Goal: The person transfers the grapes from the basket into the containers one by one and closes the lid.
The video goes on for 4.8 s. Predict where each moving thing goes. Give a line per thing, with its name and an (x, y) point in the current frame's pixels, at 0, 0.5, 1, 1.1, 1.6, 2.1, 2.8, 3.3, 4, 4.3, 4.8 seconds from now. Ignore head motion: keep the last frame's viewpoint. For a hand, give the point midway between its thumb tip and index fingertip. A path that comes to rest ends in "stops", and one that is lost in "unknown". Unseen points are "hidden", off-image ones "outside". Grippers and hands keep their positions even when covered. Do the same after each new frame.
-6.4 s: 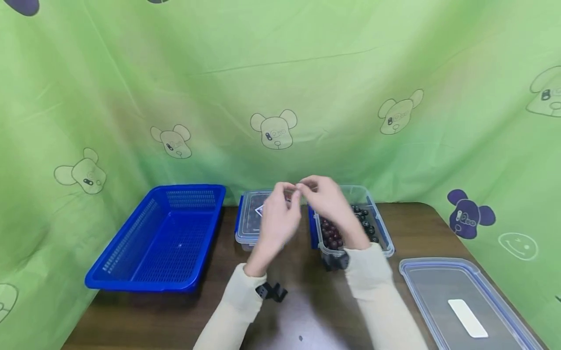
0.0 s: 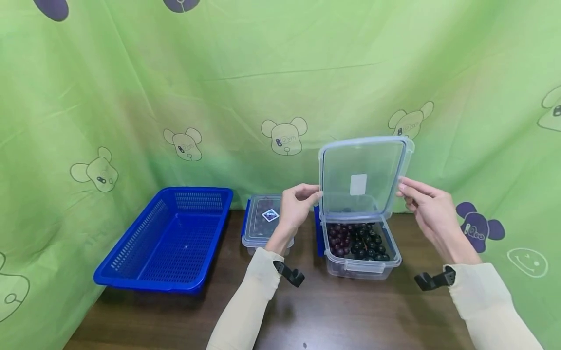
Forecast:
large clear plastic lid with label: (361, 182) (362, 206) (360, 215) (360, 217) (358, 223) stops
left hand: (336, 191) (338, 201) (343, 210) (343, 212) (343, 215) (342, 218) stops
right hand: (413, 182) (408, 199) (401, 213) (401, 215) (399, 222) (400, 224) (398, 225) (398, 225) (405, 229) (403, 228) (400, 227)

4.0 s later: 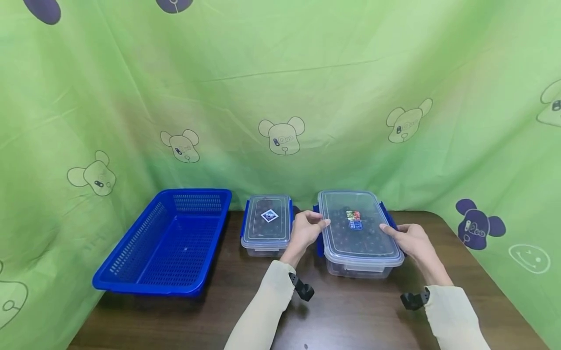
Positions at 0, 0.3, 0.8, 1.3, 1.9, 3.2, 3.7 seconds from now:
left hand: (341, 220) (341, 220) (340, 220) (337, 216) (329, 211) (338, 212) unknown

